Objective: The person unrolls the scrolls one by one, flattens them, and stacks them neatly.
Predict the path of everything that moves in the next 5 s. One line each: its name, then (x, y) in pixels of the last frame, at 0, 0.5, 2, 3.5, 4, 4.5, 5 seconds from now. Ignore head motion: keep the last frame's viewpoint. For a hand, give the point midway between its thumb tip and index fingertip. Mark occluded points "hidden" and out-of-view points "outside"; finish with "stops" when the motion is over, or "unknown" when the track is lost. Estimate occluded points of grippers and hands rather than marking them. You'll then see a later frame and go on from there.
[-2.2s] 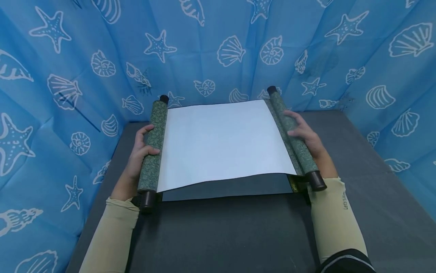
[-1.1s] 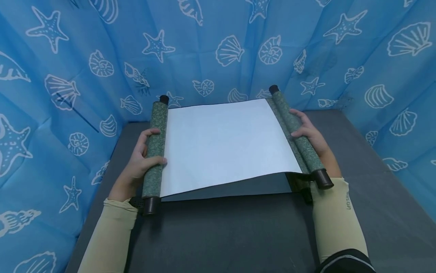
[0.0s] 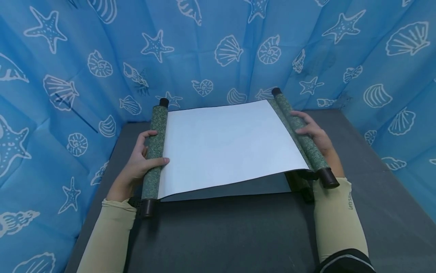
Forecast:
left hand: (166, 145) (162, 142) (159, 140) (148, 138) (149, 138) (143, 137) (142, 138)

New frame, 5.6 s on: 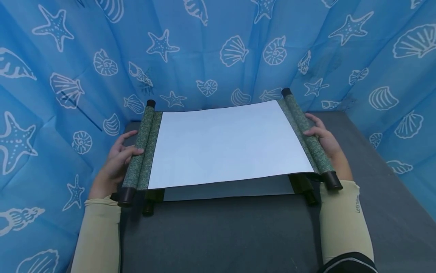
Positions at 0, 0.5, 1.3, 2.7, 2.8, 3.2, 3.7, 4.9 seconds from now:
white scroll with green patterned ends: (225, 143) (221, 143) (216, 145) (218, 161) stops
left hand: (144, 139) (142, 139) (139, 140) (148, 154) (148, 153) (147, 155) (147, 157) (148, 163)
right hand: (309, 120) (307, 123) (300, 125) (291, 144) (291, 144) (290, 142) (288, 144) (286, 153)

